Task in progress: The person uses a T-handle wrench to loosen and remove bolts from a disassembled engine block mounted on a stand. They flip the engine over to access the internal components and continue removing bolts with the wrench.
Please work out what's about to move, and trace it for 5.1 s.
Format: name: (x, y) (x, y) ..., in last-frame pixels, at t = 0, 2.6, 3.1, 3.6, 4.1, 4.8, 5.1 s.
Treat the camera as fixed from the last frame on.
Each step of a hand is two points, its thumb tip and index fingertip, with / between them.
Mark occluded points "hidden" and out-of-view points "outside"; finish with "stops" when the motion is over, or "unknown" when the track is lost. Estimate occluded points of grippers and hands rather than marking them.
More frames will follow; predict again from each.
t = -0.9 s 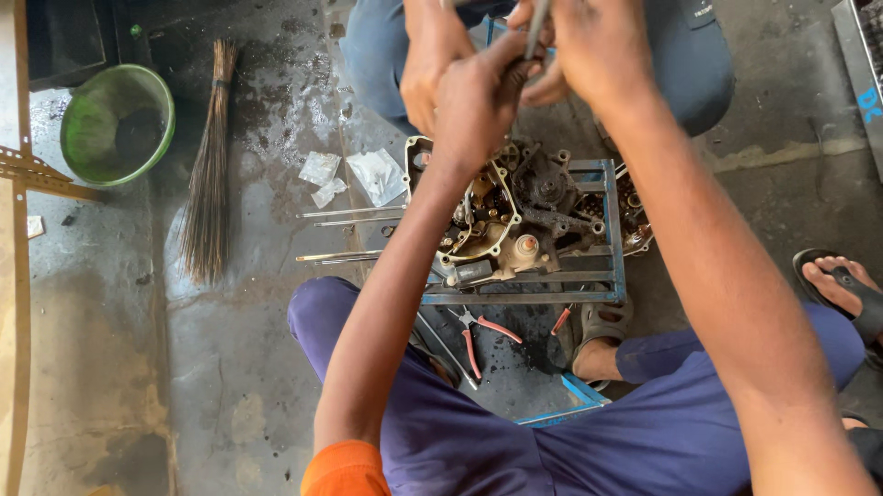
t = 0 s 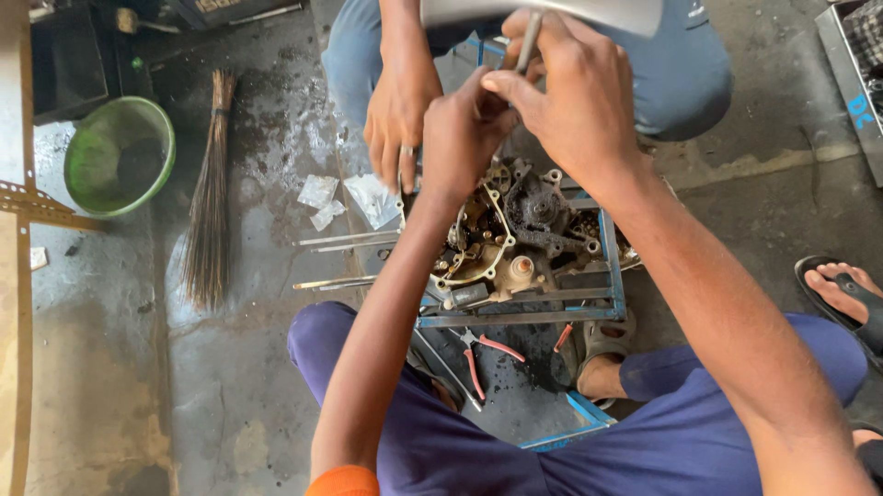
silver T-handle socket wrench: (528, 44) (516, 154) (489, 95) (522, 88) (509, 59) (512, 86) (514, 73)
left hand: (515, 106)/(506, 77) (508, 44)/(499, 38) (450, 143)/(444, 133) (516, 145)/(513, 132) (516, 133)/(510, 110) (511, 143)/(514, 126) (513, 145)/(508, 141)
right hand: (493, 77)/(509, 36) (566, 64)/(570, 67) (489, 30)/(454, 49) (501, 108)/(507, 66) (503, 102)/(513, 55) (504, 109)/(503, 65) (502, 110)/(510, 70)

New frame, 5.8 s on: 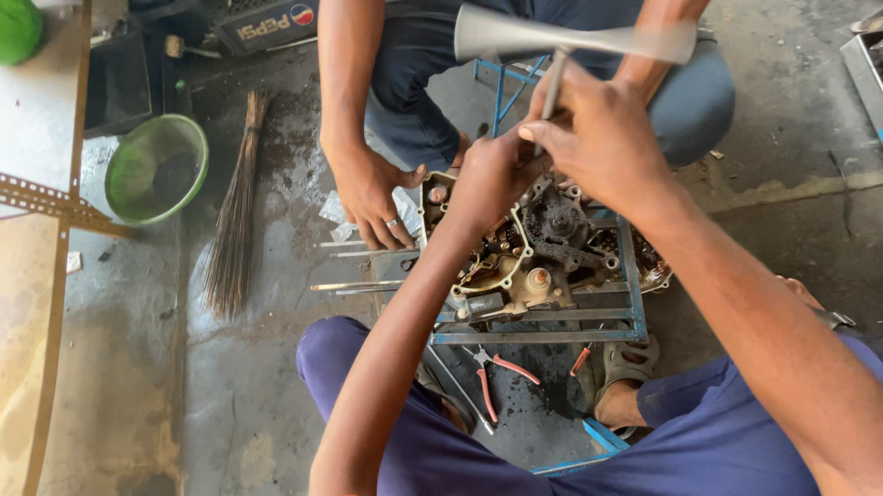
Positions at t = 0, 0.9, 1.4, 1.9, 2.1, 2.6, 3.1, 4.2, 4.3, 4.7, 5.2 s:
silver T-handle socket wrench: (552, 91) (738, 110) (776, 184) (649, 209) (616, 203) (615, 193) (605, 197) (639, 201) (636, 197) (623, 200) (620, 196)
left hand: (549, 162)/(541, 130) (516, 143)/(513, 160) (519, 160)/(509, 167) (510, 204)/(513, 166) (512, 213)/(512, 169) (512, 209)/(504, 172) (512, 212)/(505, 172) (520, 179)/(506, 181) (522, 180)/(505, 184) (521, 181)/(506, 184) (529, 192)/(498, 189)
right hand: (527, 123)/(547, 106) (697, 115)/(726, 97) (795, 150)/(799, 127) (654, 209)/(632, 225) (615, 197)/(601, 213) (602, 201)/(591, 212) (601, 195)/(587, 208) (635, 195)/(617, 208) (632, 196)/(614, 210) (620, 200)/(602, 214) (614, 196)/(598, 208)

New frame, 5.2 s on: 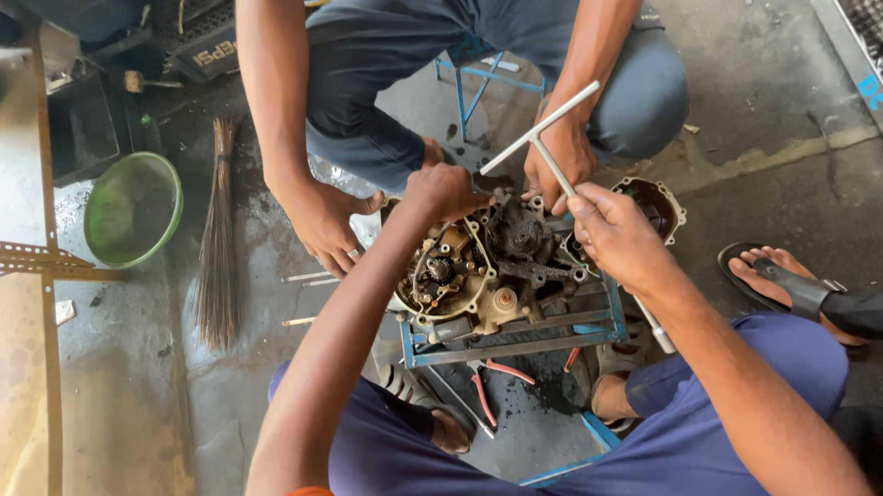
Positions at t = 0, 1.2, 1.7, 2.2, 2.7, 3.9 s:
silver T-handle socket wrench: (577, 201) (585, 198) (586, 203) (579, 210) (564, 193) (578, 220)
left hand: (493, 199)/(464, 198) (489, 191)/(458, 189) (485, 192)/(461, 200) (479, 179)/(470, 186) (474, 176)/(470, 190) (463, 176)/(457, 176)
right hand: (570, 201)/(556, 215) (584, 208)/(573, 223) (583, 209)/(573, 225) (574, 216)/(565, 233) (562, 193)/(555, 212) (565, 196)/(561, 218)

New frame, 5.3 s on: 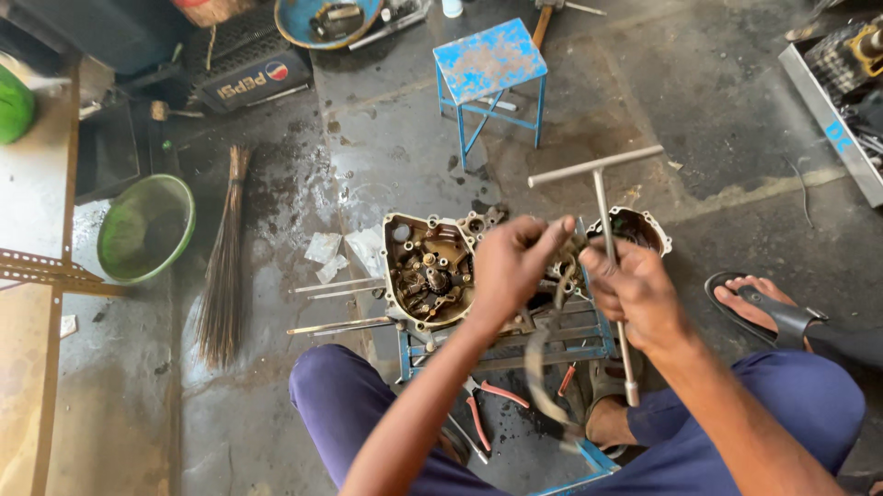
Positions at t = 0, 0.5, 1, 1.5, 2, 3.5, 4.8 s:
silver T-handle socket wrench: (610, 248) (690, 239) (697, 238) (689, 234) (685, 230) (634, 268) (626, 284)
small sensor switch with cable: (555, 306) (634, 284) (635, 284) (629, 281) (626, 278) (588, 299) (615, 322)
left hand: (563, 228)/(557, 244) (456, 224)/(462, 226) (450, 231)/(453, 234) (466, 210)/(453, 225) (479, 210)/(453, 225) (564, 267)/(568, 260) (538, 257)/(536, 248)
right hand: (595, 257)/(592, 263) (661, 247)/(660, 250) (666, 243)/(668, 246) (657, 242)/(661, 243) (652, 242)/(652, 243) (608, 273)/(608, 283) (609, 290)/(598, 305)

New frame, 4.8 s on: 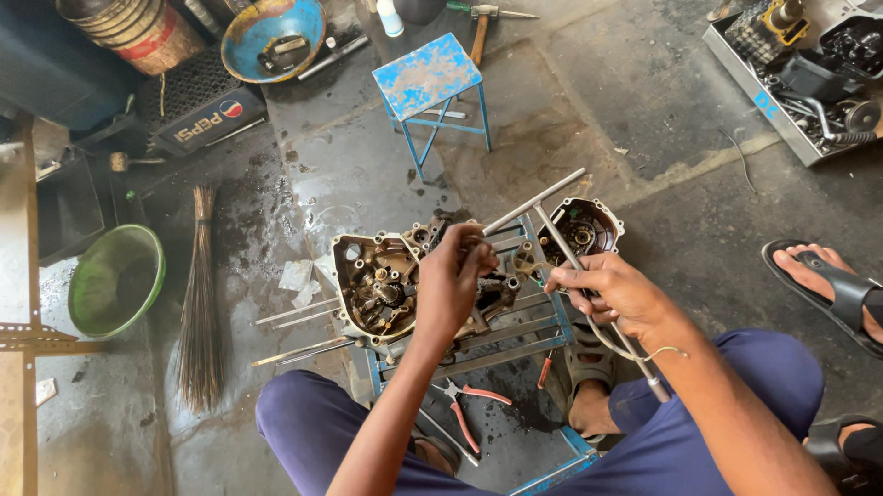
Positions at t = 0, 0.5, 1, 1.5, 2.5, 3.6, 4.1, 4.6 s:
silver T-handle socket wrench: (575, 265) (565, 273) (568, 273) (581, 267) (647, 241) (663, 178) (661, 169) (658, 158)
small sensor switch with cable: (568, 303) (567, 309) (568, 308) (596, 315) (644, 271) hidden hidden hidden
left hand: (483, 249)/(481, 239) (502, 264)/(505, 247) (518, 265)/(509, 255) (538, 256)/(533, 250) (508, 279)/(505, 263) (464, 402)/(471, 372) unknown
right hand: (559, 272)/(553, 289) (548, 277)/(542, 297) (551, 280)/(544, 299) (565, 282)/(561, 299) (630, 234)/(618, 246) (647, 168)/(647, 179) unknown

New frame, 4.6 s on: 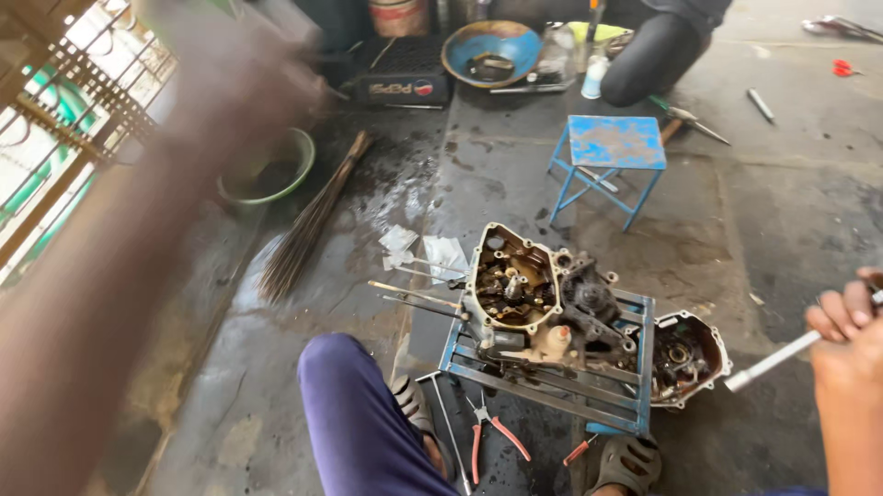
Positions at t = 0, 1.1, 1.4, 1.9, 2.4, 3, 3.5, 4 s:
silver T-handle socket wrench: (821, 333) (610, 261) (604, 268) (603, 257) (585, 260) (578, 270) hidden hidden
open metal engine crankcase: (541, 303) (541, 303) (541, 303) (541, 303) (541, 303) (531, 313) stops
right hand: (882, 275)/(861, 289) (578, 265)/(586, 260) (576, 269)/(584, 265) (577, 276)/(580, 269) (580, 287)/(584, 186) (569, 264)/(601, 268) (566, 251)/(594, 254) (561, 248)/(587, 251)

